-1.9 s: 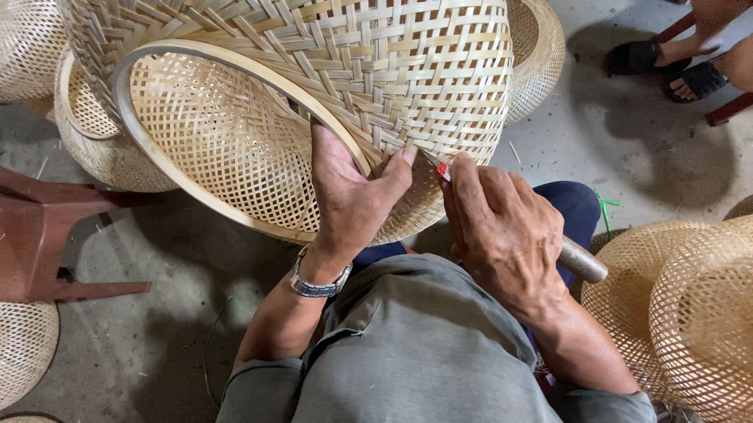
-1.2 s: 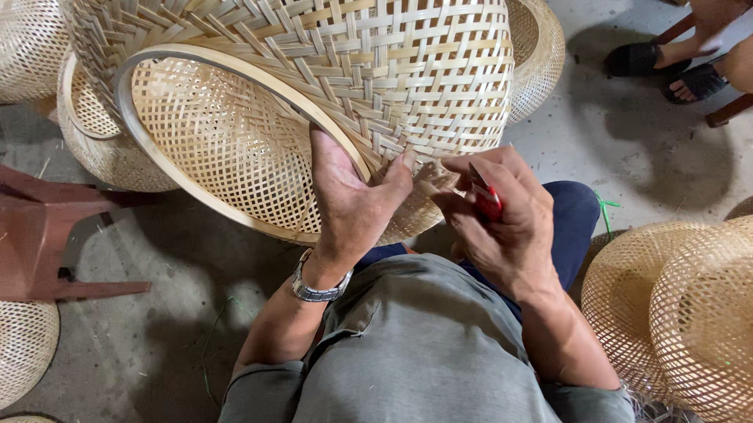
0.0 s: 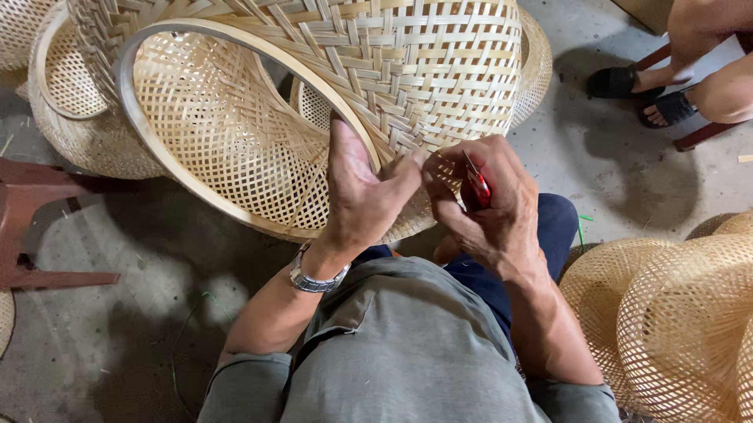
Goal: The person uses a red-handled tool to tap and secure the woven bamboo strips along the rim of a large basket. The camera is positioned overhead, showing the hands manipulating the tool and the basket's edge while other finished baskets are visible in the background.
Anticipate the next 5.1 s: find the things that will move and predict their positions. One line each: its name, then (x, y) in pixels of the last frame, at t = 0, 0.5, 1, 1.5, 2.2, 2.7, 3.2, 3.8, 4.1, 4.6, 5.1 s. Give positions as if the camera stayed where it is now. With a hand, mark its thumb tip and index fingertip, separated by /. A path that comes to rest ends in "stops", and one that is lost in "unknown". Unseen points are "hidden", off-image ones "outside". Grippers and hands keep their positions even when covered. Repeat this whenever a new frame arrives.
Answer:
large woven bamboo basket: (304, 73) (317, 67) (337, 73) (312, 70) (302, 76) (301, 73) (297, 75) (301, 71) (304, 68) (300, 69) (299, 75)
red-handled knife tool: (478, 187) (532, 167) (516, 176) (498, 183) (463, 176) (459, 177) (481, 184) (485, 185) (480, 194) (476, 185) (450, 179)
left hand: (420, 159)/(383, 94) (422, 146)/(387, 97) (417, 110)/(408, 78) (421, 127)/(391, 82) (425, 148)/(400, 115) (428, 144)/(406, 118) (368, 148)/(374, 136) (413, 163)/(388, 108) (411, 154)/(391, 108) (417, 149)/(397, 104) (420, 159)/(410, 125)
right hand: (440, 194)/(448, 153) (470, 166)/(543, 102) (462, 176)/(516, 116) (498, 190)/(501, 142) (467, 190)/(471, 169) (455, 193)/(472, 155) (474, 183)/(475, 163) (472, 185)/(477, 161) (467, 193)/(479, 156) (464, 192)/(479, 151) (449, 197)/(460, 170)

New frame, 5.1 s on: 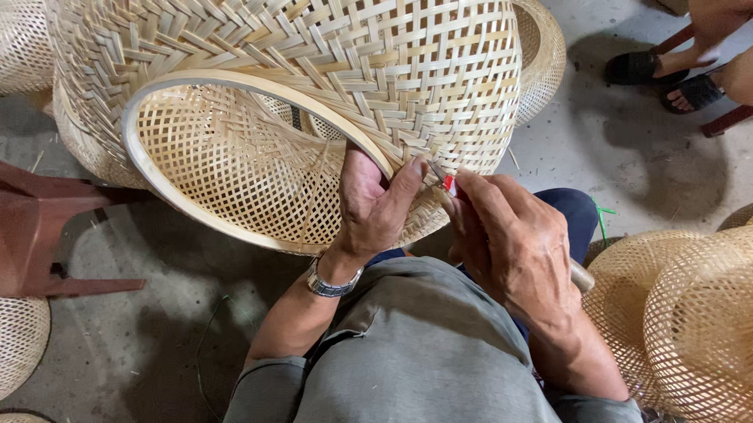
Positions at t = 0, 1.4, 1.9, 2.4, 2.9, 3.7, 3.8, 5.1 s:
red-handled knife tool: (449, 184) (469, 196) (462, 188) (464, 181) (453, 185) (460, 184) (464, 181) (486, 197)
left hand: (419, 164)/(408, 130) (406, 155)/(392, 128) (413, 161)/(397, 131) (417, 160)/(400, 133) (418, 160)/(402, 128) (415, 166)/(407, 143) (416, 167)/(407, 139) (421, 172)/(407, 143)
right hand: (449, 202)/(459, 175) (451, 206)/(477, 167) (458, 203)/(473, 183) (470, 199)/(482, 179) (451, 201)/(465, 178) (459, 195)/(471, 179) (466, 196)/(479, 181) (457, 206)/(494, 141)

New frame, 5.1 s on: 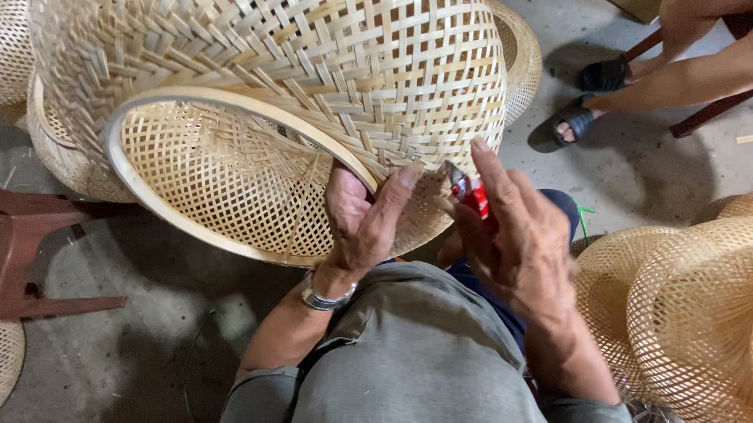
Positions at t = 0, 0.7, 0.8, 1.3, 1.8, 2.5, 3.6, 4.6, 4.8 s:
large woven bamboo basket: (280, 94) (311, 103) (311, 103) (318, 100) (316, 102) (263, 97) (251, 97) (329, 100) (331, 100)
red-handled knife tool: (473, 197) (457, 175) (457, 176) (635, 206) (556, 152) (448, 185) (455, 186) (470, 177) (471, 178)
left hand: (410, 175)/(396, 148) (402, 161)/(403, 127) (402, 163)/(402, 126) (408, 162)/(406, 135) (407, 172)/(397, 131) (429, 174)/(422, 121) (427, 167)/(420, 123) (415, 179)/(435, 105) (414, 181)/(432, 107)
right hand: (446, 208)/(479, 143) (463, 191)/(433, 132) (464, 191)/(430, 135) (490, 146)/(472, 115) (546, 147)/(561, 101) (435, 199)/(451, 133) (469, 175)/(454, 140) (475, 197)/(440, 141) (476, 195)/(435, 144)

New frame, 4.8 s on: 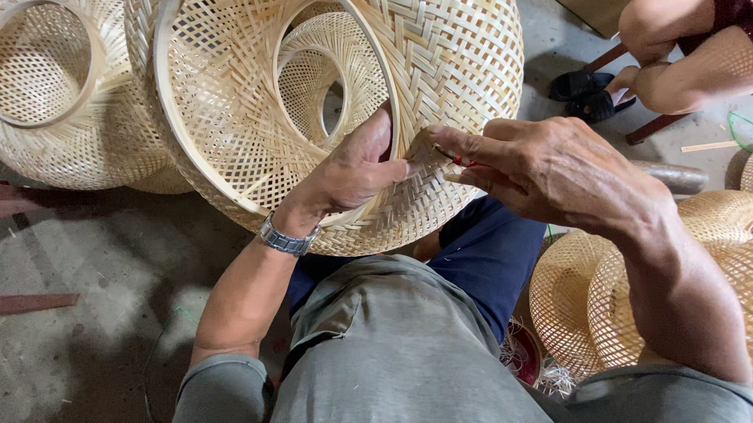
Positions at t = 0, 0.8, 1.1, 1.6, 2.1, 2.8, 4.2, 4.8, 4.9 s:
large woven bamboo basket: (326, 85) (351, 90) (360, 90) (347, 81) (329, 75) (293, 48) (285, 57) (283, 62) (282, 63)
red-handled knife tool: (464, 162) (473, 159) (679, 197) (539, 267) (518, 144) (450, 153) (454, 167) (449, 164) (449, 162)
left hand: (406, 168)/(423, 97) (421, 128)/(434, 132) (431, 142)/(436, 145) (426, 141)/(421, 140) (405, 129)/(398, 97) (405, 122)/(392, 100) (406, 146)/(391, 121) (406, 152)/(396, 127) (406, 153)/(396, 127)
right hand: (467, 179)/(430, 128) (468, 175)/(425, 156) (527, 92)/(512, 62) (525, 160)/(520, 139) (518, 152)/(506, 142) (456, 182)/(455, 140) (446, 182)/(456, 144) (452, 185)/(462, 164) (450, 185)/(461, 165)

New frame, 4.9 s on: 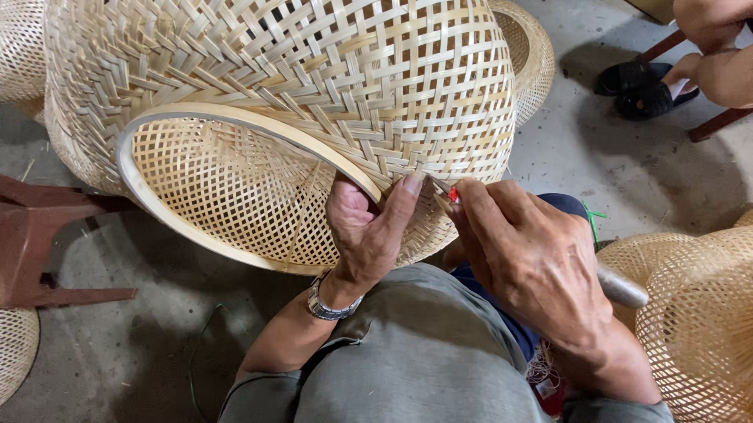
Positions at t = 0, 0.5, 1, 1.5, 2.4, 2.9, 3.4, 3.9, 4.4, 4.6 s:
red-handled knife tool: (453, 195) (456, 191) (462, 200) (455, 206) (490, 240) (485, 242) (486, 245) (484, 231) (474, 220) (478, 214)
left hand: (412, 182)/(401, 157) (413, 183)/(404, 159) (411, 182)/(402, 161) (415, 192)/(398, 164) (418, 203)/(402, 174) (416, 201)/(397, 178) (419, 202)/(402, 174) (421, 207)/(406, 182) (418, 196)/(389, 157) (411, 192)/(384, 155)
right hand: (454, 218)/(466, 198) (456, 209)/(471, 196) (458, 216)/(470, 199) (455, 220)/(466, 197) (444, 226)/(449, 185) (440, 228)/(444, 189) (442, 228)/(448, 190) (446, 223)/(453, 186) (448, 225)/(451, 176) (444, 217)/(449, 173)

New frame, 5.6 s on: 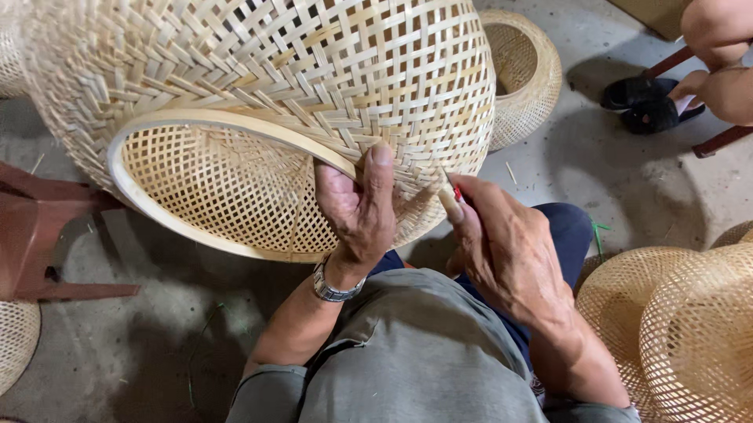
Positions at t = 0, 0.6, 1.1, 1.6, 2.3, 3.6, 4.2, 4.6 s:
large woven bamboo basket: (265, 92) (260, 98) (267, 100) (271, 99) (252, 107) (261, 115) (262, 112) (266, 107)
red-handled knife tool: (458, 194) (450, 196) (429, 199) (471, 180) (532, 153) (546, 269) (430, 205) (425, 202)
left hand: (381, 153)/(366, 134) (368, 167)/(367, 156) (393, 197)/(351, 174) (371, 187)/(353, 162) (325, 158)/(339, 142) (354, 171)/(364, 158) (386, 172)/(360, 143) (390, 172)/(366, 149)
right hand: (452, 207)/(449, 180) (443, 205)/(441, 198) (418, 219)/(440, 142) (413, 202)/(411, 147) (513, 155)/(531, 113) (415, 207)/(402, 161) (426, 229)/(440, 194) (420, 223)/(433, 184)

